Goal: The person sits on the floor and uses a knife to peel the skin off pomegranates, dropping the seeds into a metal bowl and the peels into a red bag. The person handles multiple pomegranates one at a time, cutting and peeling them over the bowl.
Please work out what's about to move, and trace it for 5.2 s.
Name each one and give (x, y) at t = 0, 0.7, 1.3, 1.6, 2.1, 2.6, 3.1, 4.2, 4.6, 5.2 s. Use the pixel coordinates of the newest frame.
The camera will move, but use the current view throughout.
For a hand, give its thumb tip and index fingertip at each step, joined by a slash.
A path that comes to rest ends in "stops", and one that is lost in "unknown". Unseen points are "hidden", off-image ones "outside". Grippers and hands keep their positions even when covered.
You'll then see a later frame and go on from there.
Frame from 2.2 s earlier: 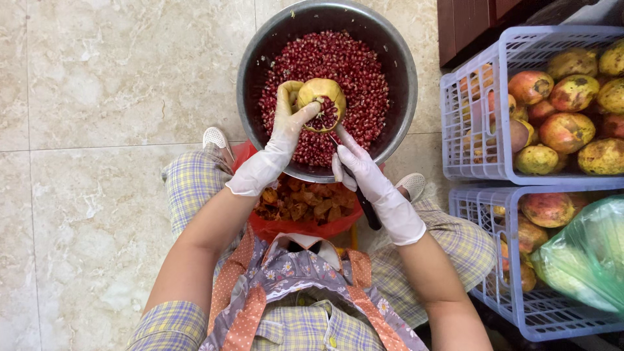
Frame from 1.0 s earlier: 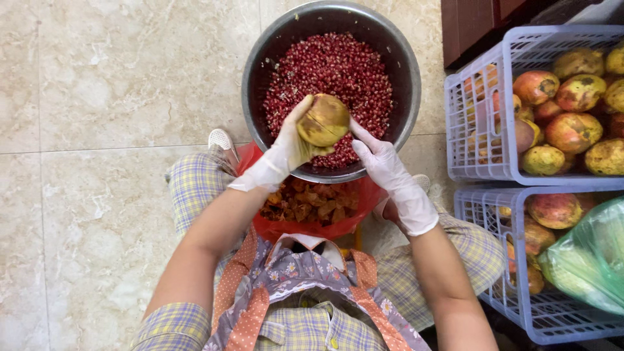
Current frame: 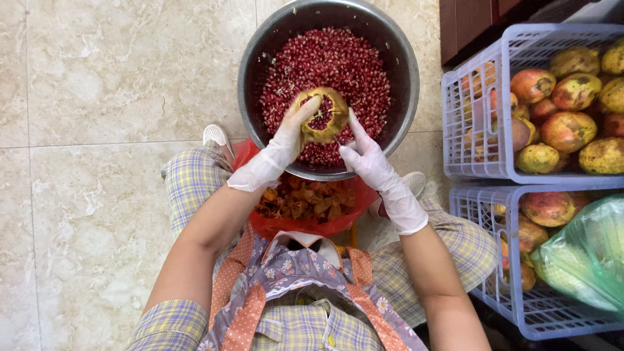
yellow-green pomegranate: (322, 114) (322, 106) (325, 109) (322, 117) (318, 109) (330, 112) (321, 121) (327, 101) (326, 111) (327, 110)
black-handled knife: (359, 175) (357, 182) (359, 178) (356, 173) (350, 164) (344, 157) (350, 158) (357, 156) (355, 158) (352, 157)
left hand: (314, 102)/(321, 95) (316, 103)/(307, 87) (331, 117)/(317, 84) (313, 102)/(318, 92) (302, 88)/(329, 101) (338, 121)/(312, 93) (311, 90)/(316, 98) (313, 92)/(318, 90) (337, 123)/(305, 93) (336, 131)/(304, 91)
right hand: (341, 149)/(351, 112) (340, 149)/(338, 122) (339, 141)/(341, 118) (338, 148)/(349, 111) (354, 130)/(370, 96) (350, 93)/(333, 114) (325, 108)/(326, 106) (351, 105)/(340, 126) (349, 108)/(344, 127) (359, 101)/(345, 125)

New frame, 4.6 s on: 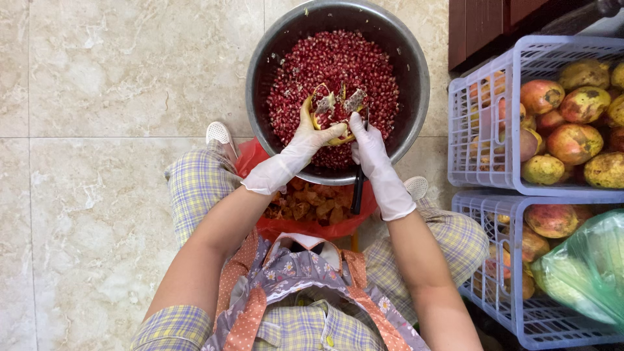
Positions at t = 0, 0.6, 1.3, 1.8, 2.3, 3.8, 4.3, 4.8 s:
yellow-green pomegranate: (333, 115) (334, 114) (328, 104) (338, 105) (341, 93) (350, 94) stops
black-handled knife: (361, 164) (357, 163) (361, 164) (364, 165) (408, 126) (378, 133) (383, 131) (387, 128)
left hand: (344, 128)/(312, 96) (342, 135)/(312, 93) (331, 99)/(339, 98) (338, 117)/(339, 111) (325, 92)/(336, 91) (346, 99)/(358, 96) (342, 101)/(357, 97) (347, 115)/(358, 110)
right hand: (357, 114)/(350, 132) (367, 107)/(352, 130) (317, 133)/(347, 98) (343, 123)/(354, 124) (436, 108)/(415, 103) (363, 157)/(355, 158) (368, 160)/(361, 156) (376, 158)/(366, 156)

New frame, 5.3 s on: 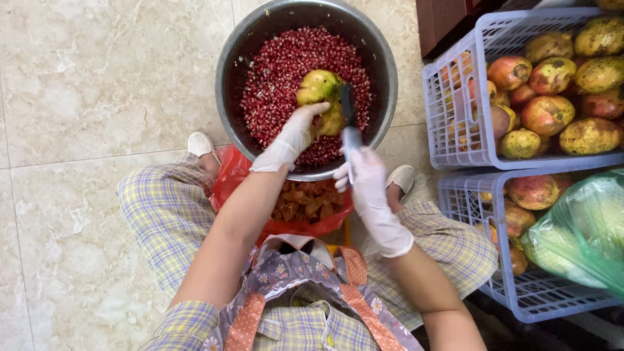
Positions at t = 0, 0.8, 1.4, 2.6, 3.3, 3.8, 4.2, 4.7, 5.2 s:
yellow-green pomegranate: (323, 98) (321, 101) (322, 98) (326, 99) (319, 102) (321, 109) (314, 101) (309, 105) (311, 89)
black-handled knife: (350, 132) (327, 136) (328, 139) (361, 126) (342, 131) (334, 135) (353, 125) (342, 128) (343, 121)
left hand: (326, 103)/(326, 99) (302, 109)/(320, 102) (309, 101)/(322, 96) (315, 101)/(329, 96) (317, 100)/(321, 98) (310, 103)/(321, 97) (297, 100)/(312, 91) (310, 93)/(323, 99) (305, 92)/(317, 87)
right hand: (356, 149)/(346, 148) (335, 155)/(326, 157) (334, 164)/(327, 168) (347, 159)/(336, 158) (349, 150)/(337, 152) (348, 152)/(337, 154) (354, 143)/(346, 147) (349, 148)/(338, 153) (337, 157)/(329, 160)

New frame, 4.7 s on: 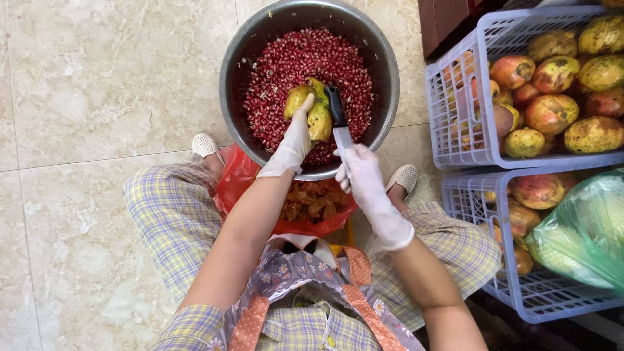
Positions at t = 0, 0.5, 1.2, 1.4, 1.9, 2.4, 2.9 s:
yellow-green pomegranate: (309, 107) (311, 91) (315, 99) (317, 98) (322, 96) (320, 97) (317, 98)
black-handled knife: (341, 131) (342, 124) (334, 131) (328, 138) (338, 131) (361, 126) (364, 107)
left hand: (310, 96)/(323, 101) (305, 94)/(317, 90) (309, 100)/(320, 95) (311, 96)/(322, 92) (317, 115)/(322, 103) (315, 119)/(322, 107) (315, 102)/(321, 104)
right hand: (349, 150)/(338, 155) (337, 160)/(329, 162) (340, 156)/(329, 157) (336, 162)/(328, 164) (344, 160)/(334, 162) (346, 159)/(336, 158) (360, 147)/(351, 146)

